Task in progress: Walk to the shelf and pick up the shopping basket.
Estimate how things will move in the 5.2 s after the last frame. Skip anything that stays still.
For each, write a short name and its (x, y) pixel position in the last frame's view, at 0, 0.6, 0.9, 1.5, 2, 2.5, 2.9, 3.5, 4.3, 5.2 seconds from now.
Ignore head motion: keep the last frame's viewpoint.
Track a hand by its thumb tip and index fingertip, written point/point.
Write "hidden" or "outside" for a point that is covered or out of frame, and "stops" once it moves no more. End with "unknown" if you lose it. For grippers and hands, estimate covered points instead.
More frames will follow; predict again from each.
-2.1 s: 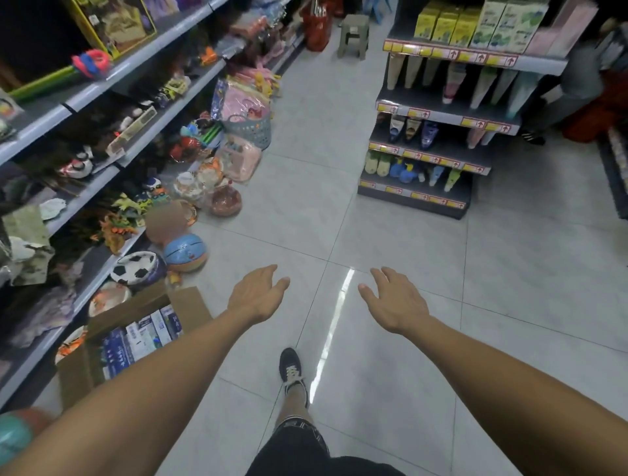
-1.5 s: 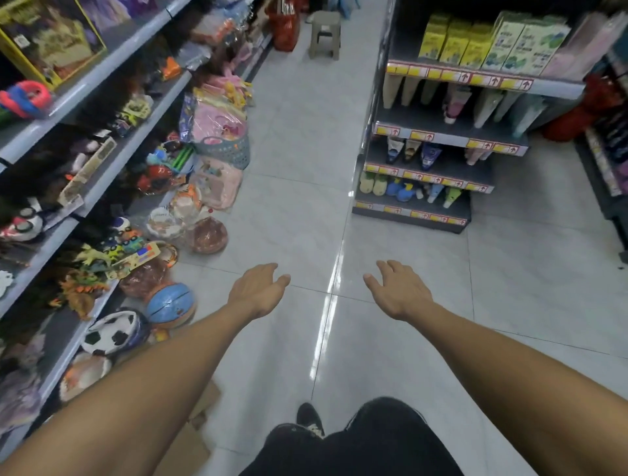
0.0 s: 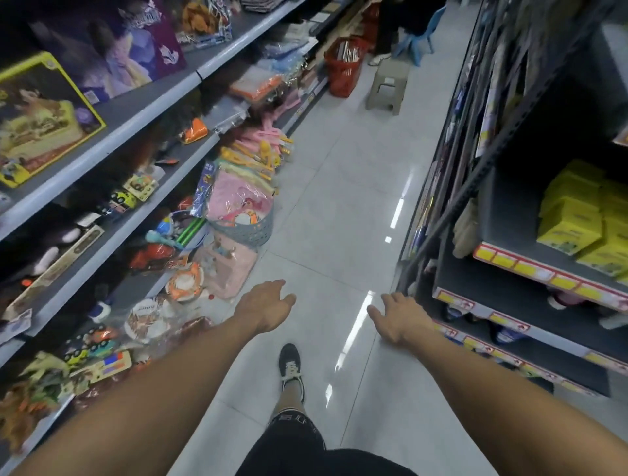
left hand: (292, 293)/(282, 279) (280, 182)/(276, 181) (292, 154)/(288, 154) (333, 83)/(327, 85) (351, 53)/(347, 58) (359, 27)/(355, 33) (374, 19)/(369, 25) (401, 0)/(394, 6) outside outside
right hand: (370, 305)/(385, 296) (346, 197)/(363, 200) (350, 169)/(365, 175) (373, 100)/(383, 108) (385, 73)/(394, 82) (386, 37)/(395, 46) (400, 30)/(408, 39) (432, 14)/(437, 24) outside outside

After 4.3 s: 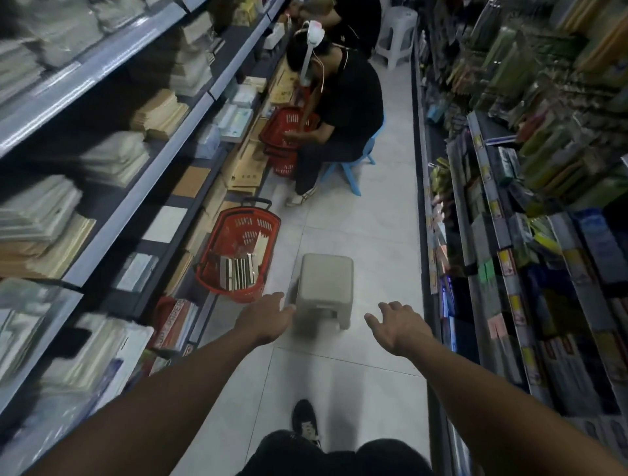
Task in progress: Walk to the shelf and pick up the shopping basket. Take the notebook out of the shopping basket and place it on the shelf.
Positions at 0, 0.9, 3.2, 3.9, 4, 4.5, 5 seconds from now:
left hand: (294, 304)/(283, 293) (269, 211)/(265, 220) (196, 229)/(201, 233) (211, 260)/(205, 264) (214, 259)/(208, 263) (213, 261)/(208, 267) (210, 272)/(213, 271)
right hand: (370, 314)/(383, 307) (318, 200)/(324, 197) (214, 202)/(215, 204) (226, 239)/(217, 233) (228, 238)/(219, 231) (234, 242)/(223, 236) (215, 256)/(211, 254)

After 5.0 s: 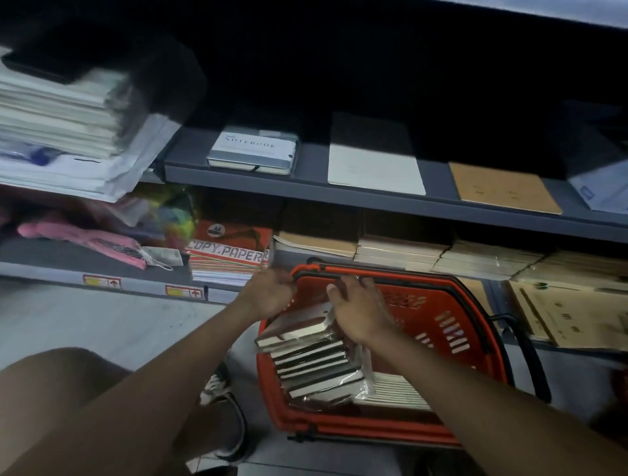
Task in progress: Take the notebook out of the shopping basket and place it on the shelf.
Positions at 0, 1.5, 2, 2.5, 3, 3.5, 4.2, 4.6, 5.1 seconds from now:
brown notebook with white label band: (297, 323) (362, 281) (332, 170) (259, 128) (245, 135) (249, 131) (246, 143) stops
left hand: (293, 285)/(297, 294) (314, 273)/(319, 248) (292, 196)/(284, 163) (242, 158)/(233, 113) (230, 158)/(224, 123) (230, 153)/(220, 124) (218, 209)/(214, 182) (270, 289)/(272, 278) (299, 314)/(292, 325)
right hand: (329, 286)/(337, 278) (401, 297)/(409, 271) (364, 204)/(372, 176) (270, 168)/(300, 125) (256, 162)/(284, 129) (265, 163)/(291, 128) (307, 249)/(316, 215) (326, 296)/(339, 268) (320, 305)/(327, 299)

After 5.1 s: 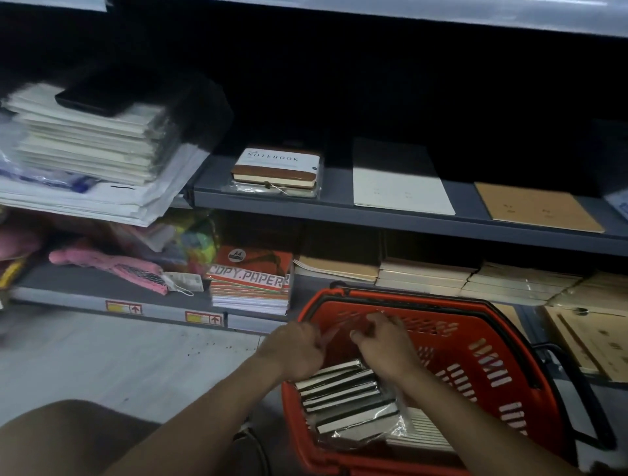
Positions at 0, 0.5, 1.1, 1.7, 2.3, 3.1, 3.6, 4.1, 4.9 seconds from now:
black notebook with 25k label: (331, 366) (334, 362) (340, 363) (386, 324) (395, 272) (301, 134) (282, 146) (283, 152) (278, 153)
left hand: (328, 341)/(320, 353) (341, 332)/(328, 339) (347, 334)/(333, 334) (368, 336)/(365, 316) (376, 344)/(368, 255) (291, 188)/(273, 127) (272, 174)/(262, 136) (270, 171)/(256, 143) (245, 210)/(234, 178)
right hand: (349, 331)/(355, 325) (352, 333)/(352, 330) (363, 330)/(363, 313) (422, 318)/(431, 288) (434, 291)/(461, 264) (298, 187)/(338, 128) (280, 169)/(309, 130) (279, 174)/(314, 135) (323, 216)/(349, 185)

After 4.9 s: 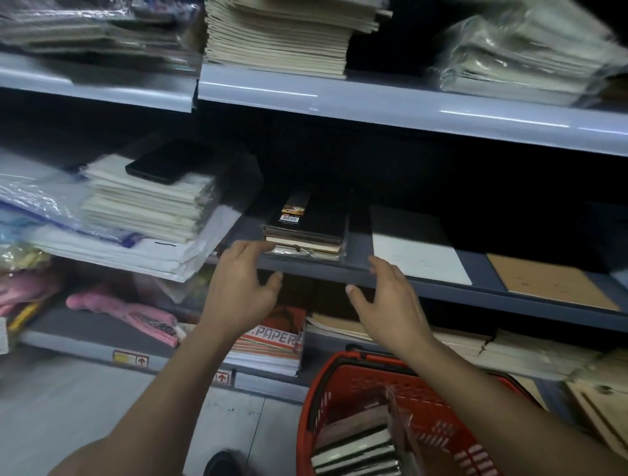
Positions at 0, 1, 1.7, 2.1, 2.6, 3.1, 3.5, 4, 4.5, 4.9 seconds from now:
black A5 notebook with pale label band: (351, 434) (351, 434) (350, 442) (362, 437) (389, 431) (406, 385) (387, 331) (348, 243) (307, 200) (305, 208)
left hand: (278, 273)/(271, 243) (342, 358)/(343, 347) (365, 412)/(364, 406) (369, 407)/(361, 408) (375, 418)/(358, 425) (370, 406)/(370, 387) (342, 354)/(345, 328) (307, 251)/(305, 237) (286, 198)/(274, 185) (283, 204)/(271, 194)
right hand: (350, 282)/(374, 253) (413, 390)/(422, 355) (366, 407)/(374, 397) (382, 412)/(382, 408) (422, 419)/(416, 418) (455, 415)/(444, 396) (436, 371)/(431, 343) (383, 265)/(379, 249) (342, 202)/(337, 207) (332, 199)/(334, 216)

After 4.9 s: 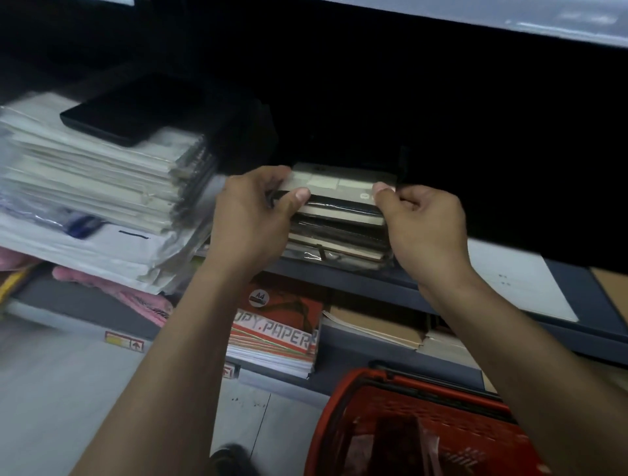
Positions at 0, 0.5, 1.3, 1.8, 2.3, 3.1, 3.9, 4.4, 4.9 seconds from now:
left hand: (305, 186)/(288, 166) (300, 186)/(284, 164) (309, 272)/(310, 261) (371, 385)/(371, 372) (389, 418)/(388, 423) (397, 465)/(371, 448) (391, 472)/(396, 473) outside/(419, 466) outside/(419, 405)
right hand: (381, 180)/(379, 204) (381, 188)/(380, 216) (468, 310)/(455, 317) (566, 421)/(548, 436) (493, 457)/(482, 459) outside outside outside outside

